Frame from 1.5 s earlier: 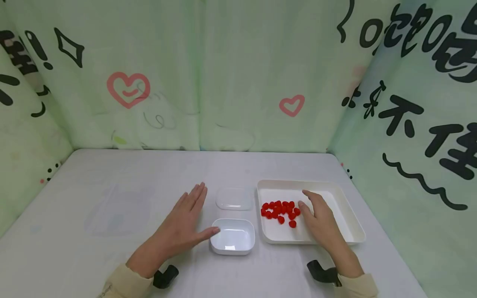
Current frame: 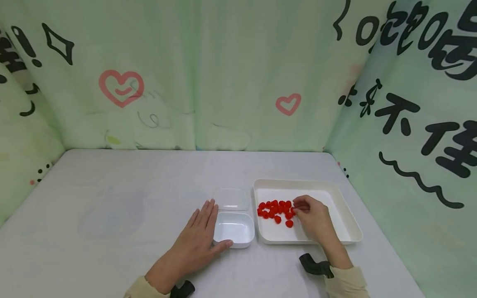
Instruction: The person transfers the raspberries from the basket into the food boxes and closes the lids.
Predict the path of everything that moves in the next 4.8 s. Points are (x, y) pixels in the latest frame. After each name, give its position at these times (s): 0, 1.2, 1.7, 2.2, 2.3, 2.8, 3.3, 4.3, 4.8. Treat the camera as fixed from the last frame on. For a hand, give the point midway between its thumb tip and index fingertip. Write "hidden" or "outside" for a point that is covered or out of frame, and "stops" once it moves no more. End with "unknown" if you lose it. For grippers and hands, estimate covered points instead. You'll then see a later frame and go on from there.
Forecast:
red raspberry: (293, 211) (292, 211) (293, 207) (288, 200) (286, 199) (278, 198) (261, 204) (235, 224) (236, 239)
right hand: (299, 204) (297, 205) (299, 204) (294, 198) (293, 197) (284, 195) (268, 202) (240, 222) (239, 222)

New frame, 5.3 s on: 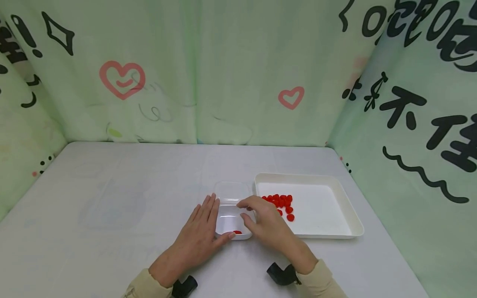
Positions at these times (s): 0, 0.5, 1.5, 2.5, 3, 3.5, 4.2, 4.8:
red raspberry: (289, 198) (289, 198) (289, 198) (289, 198) (290, 198) (289, 194) (273, 192) (259, 197)
right hand: (246, 210) (263, 198) (295, 186) (294, 194) (295, 193) (294, 188) (279, 189) (265, 194)

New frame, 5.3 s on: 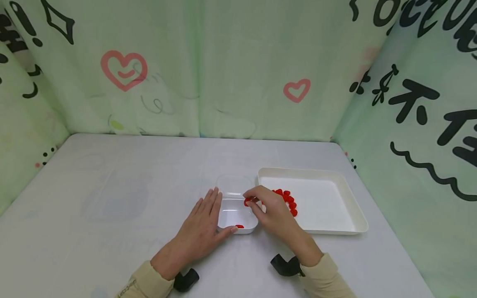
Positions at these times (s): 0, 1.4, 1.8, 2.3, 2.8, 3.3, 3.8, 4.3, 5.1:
red raspberry: (247, 202) (232, 217) stops
right hand: (252, 200) (250, 203) (264, 193) (279, 186) (288, 185) (291, 188) (291, 188) (291, 188) (292, 184)

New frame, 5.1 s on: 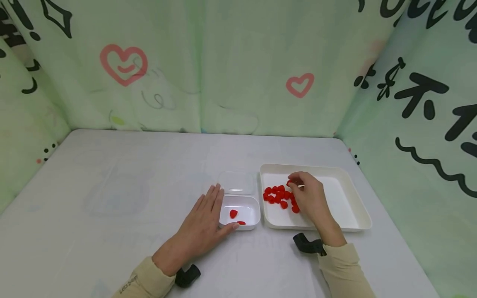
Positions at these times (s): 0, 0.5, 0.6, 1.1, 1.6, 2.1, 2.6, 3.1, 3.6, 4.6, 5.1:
red raspberry: (289, 184) (278, 183) (276, 184) (266, 187) (256, 194) (248, 200) (243, 208) (248, 212) (253, 217) stops
right hand: (294, 181) (285, 180) (282, 181) (273, 185) (263, 191) (254, 199) (247, 207) (246, 207) (256, 197) (280, 182) (290, 180)

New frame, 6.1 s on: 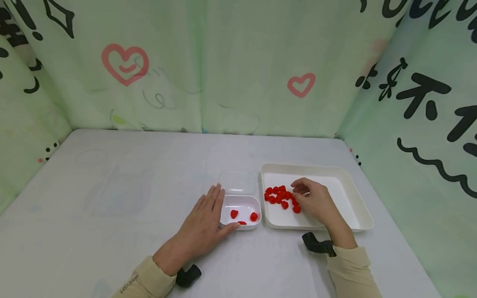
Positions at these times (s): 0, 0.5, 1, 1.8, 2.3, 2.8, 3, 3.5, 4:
red raspberry: (294, 196) (294, 195) (294, 192) (289, 185) (279, 186) (267, 191) (262, 195) (251, 202) (245, 210)
right hand: (298, 189) (298, 190) (299, 186) (293, 183) (284, 184) (272, 188) (267, 191) (255, 199) (249, 208)

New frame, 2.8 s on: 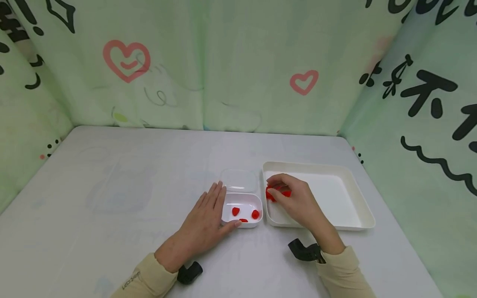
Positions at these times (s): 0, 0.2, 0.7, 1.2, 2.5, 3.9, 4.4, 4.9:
red raspberry: (269, 190) (264, 193) (252, 200) (247, 208) (240, 217) stops
right hand: (274, 186) (268, 189) (257, 197) (251, 206) (277, 188) (300, 185) (300, 191) (300, 193)

